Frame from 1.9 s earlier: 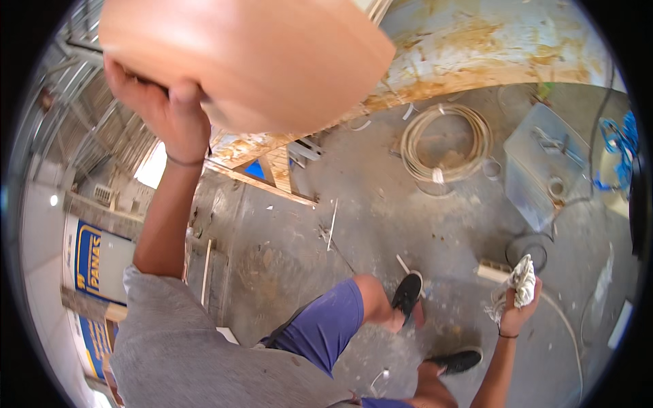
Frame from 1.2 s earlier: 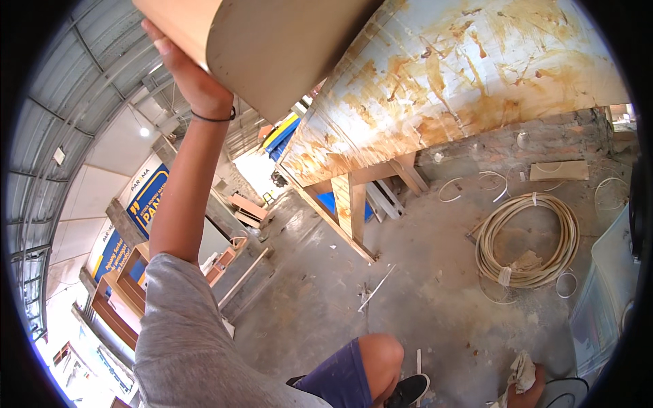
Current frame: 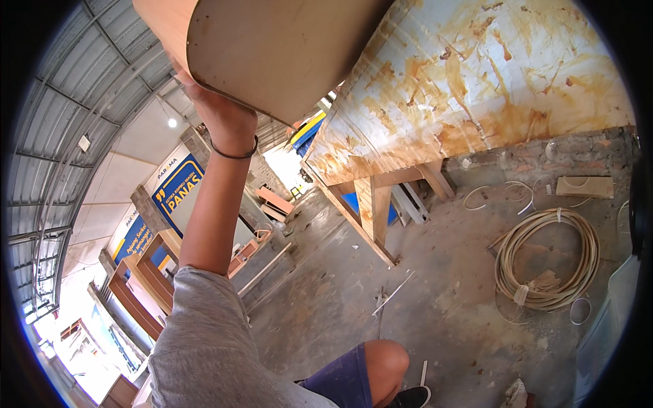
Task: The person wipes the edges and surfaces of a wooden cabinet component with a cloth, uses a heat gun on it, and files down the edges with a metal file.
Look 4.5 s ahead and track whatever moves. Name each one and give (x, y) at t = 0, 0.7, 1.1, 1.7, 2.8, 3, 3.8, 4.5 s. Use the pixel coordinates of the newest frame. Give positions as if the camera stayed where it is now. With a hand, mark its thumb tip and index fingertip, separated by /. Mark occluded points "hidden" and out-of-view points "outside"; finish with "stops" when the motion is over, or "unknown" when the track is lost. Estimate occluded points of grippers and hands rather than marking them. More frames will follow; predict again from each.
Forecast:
curved wooden cabinet component: (265, 51) (281, 36) (261, 5) outside outside outside outside (300, 21)
off-white cloth rag: (515, 395) (515, 396) (514, 400) (531, 397) hidden hidden (150, 123) (139, 131)
left hand: (179, 71)/(196, 40) (203, 88)/(178, 34) (245, 82)/(159, 27) (232, 54)/(192, 30) outside unknown
right hand: (506, 405)/(520, 393) (505, 405)/(519, 392) (507, 405)/(521, 393) (522, 400)/(538, 388) unknown

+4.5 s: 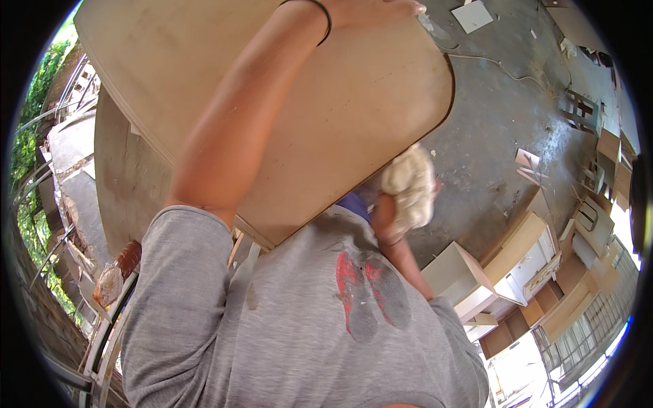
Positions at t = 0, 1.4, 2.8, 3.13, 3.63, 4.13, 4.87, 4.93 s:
curved wooden cabinet component: (281, 112) (292, 87) (299, 66) (304, 58) (306, 58) (310, 61) (343, 47) (350, 57)
off-white cloth rag: (410, 188) (448, 83) (400, 127) (419, 97) (396, 49) (421, 55) (410, 78) (399, 61)
left hand: (413, 7)/outside (388, 3)/(351, 2) (357, 5)/outside (361, 11)/(334, 4) (352, 7)/(324, 3) (369, 15)/(342, 9) stops
right hand: (391, 171)/(424, 152) (439, 95)/(446, 79) (422, 100)/(418, 82) (419, 110)/(410, 81) (404, 37)/(381, 29) (424, 56)/(398, 35) (410, 76)/(396, 58) (399, 59)/(380, 46)

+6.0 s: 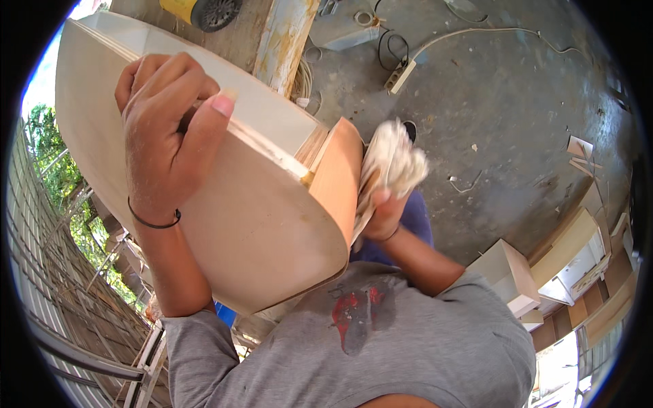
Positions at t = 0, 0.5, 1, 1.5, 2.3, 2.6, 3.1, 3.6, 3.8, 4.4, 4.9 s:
curved wooden cabinet component: (225, 178) (227, 173) (214, 186) (231, 194) (248, 194) (242, 182) (254, 199) (239, 191) (250, 195) (237, 187) (239, 182)
off-white cloth rag: (390, 168) (368, 186) (384, 135) (426, 148) (393, 229) (423, 198) (423, 128) (435, 97) (433, 128) (425, 71) (392, 77)
left hand: (222, 101)/(203, 106) (214, 68)/(191, 85) (253, 59)/(231, 73) (264, 48)/(250, 61) (264, 41)/(252, 50) (263, 39)/(258, 47) (268, 43)/(270, 50) (256, 44)/(257, 58) (277, 45)/(276, 57) (269, 40)/(266, 53) (255, 47)/(253, 62)
right hand: (366, 187)/(389, 143) (342, 212)/(384, 167) (377, 152)/(388, 102) (436, 160)/(445, 109) (367, 253)/(350, 209) (414, 227)/(397, 175) (410, 79)/(367, 62) (402, 35)/(370, 49) (387, 62)/(359, 66) (400, 14)/(363, 36) (340, 28)/(320, 19)

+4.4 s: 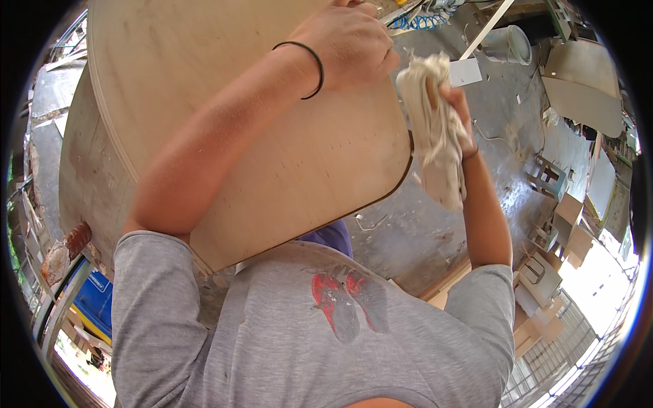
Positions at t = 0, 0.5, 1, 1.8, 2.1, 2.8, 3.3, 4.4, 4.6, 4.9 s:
curved wooden cabinet component: (260, 138) (275, 132) (284, 123) (285, 140) (280, 175) (254, 98) (259, 112) (271, 131) (270, 121) (312, 133)
off-white cloth rag: (434, 122) (406, 116) (425, 166) (400, 124) (423, 135) (479, 150) (494, 120) (482, 94) (476, 91) (468, 100)
left hand: (390, 59)/(366, 59) (377, 54)/(354, 57) (381, 65)/(363, 68) (387, 69)/(366, 68) (402, 76)/(372, 77) (404, 46)/(398, 33) (388, 153)/(382, 147) (406, 162)/(406, 166) (403, 168)/(391, 150) (297, 75)/(264, 55)
right hand: (441, 90)/(408, 86) (400, 75)/(385, 59) (454, 180)/(410, 134) (393, 106)/(375, 86) (430, 114)/(400, 98) (495, 128)/(485, 117) (503, 98)/(505, 83) (485, 73)/(487, 53) (483, 77)/(484, 53) (485, 100)/(464, 72)

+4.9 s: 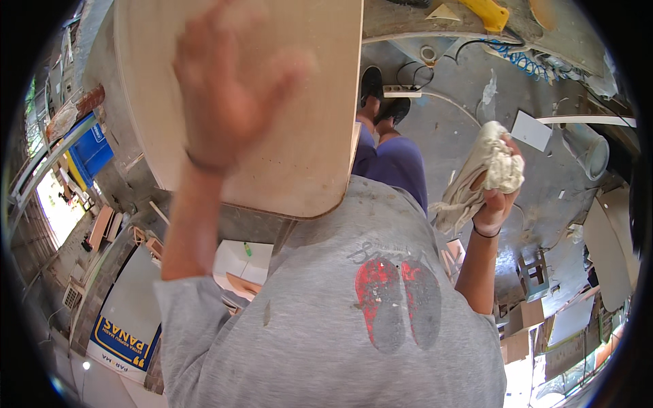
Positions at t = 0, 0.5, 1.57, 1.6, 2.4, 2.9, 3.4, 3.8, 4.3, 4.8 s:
curved wooden cabinet component: (265, 122) (268, 62) (280, 55) (280, 52) (283, 39) (273, 44) (270, 44) (276, 53) (271, 61) (270, 53)
off-white cloth rag: (485, 171) (391, 167) (373, 133) (372, 126) (365, 121) (379, 161) (379, 99) (371, 130) (371, 184) (371, 95)
left hand: (282, 55)/(257, 22) outside outside outside outside outside outside outside outside outside
right hand: (497, 189)/(509, 141) (387, 189)/(392, 146) (369, 149)/(376, 116) (367, 141)/(375, 110) (355, 131)/(365, 104) (388, 160)/(387, 118) (386, 87)/(398, 78) (368, 141)/(371, 107) (372, 189)/(380, 130) (372, 91)/(381, 78)

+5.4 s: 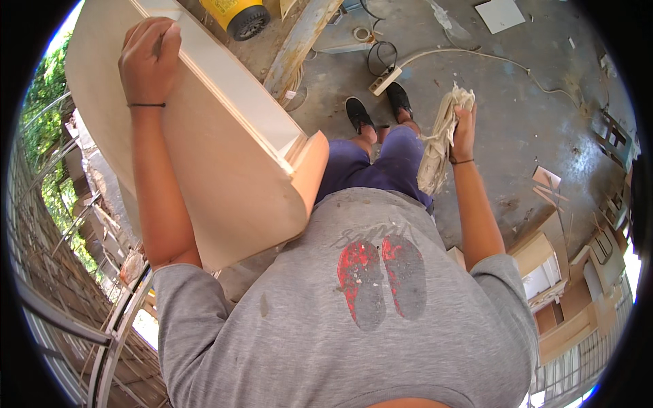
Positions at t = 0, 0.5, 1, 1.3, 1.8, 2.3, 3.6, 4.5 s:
curved wooden cabinet component: (209, 138) (188, 134) (201, 172) (226, 176) (241, 177) (250, 174) (237, 176) (260, 130)
off-white cloth rag: (444, 135) (473, 126) (492, 85) (483, 66) (452, 75) (452, 75) (458, 75) (460, 63)
left hand: (178, 26)/(177, 25) (295, 177)/(277, 168) (312, 185)/(303, 186) (311, 208)/(297, 213) (335, 203)/(289, 188) (343, 209)/(335, 212) (285, 230)/(278, 233) (287, 186)/(295, 157)
right hand: (457, 108)/(455, 97) (487, 99)/(484, 85) (502, 56)/(490, 36) (498, 45)/(493, 23) (462, 53)/(459, 16) (463, 52)/(464, 13) (473, 54)/(476, 19) (475, 39)/(474, 2)

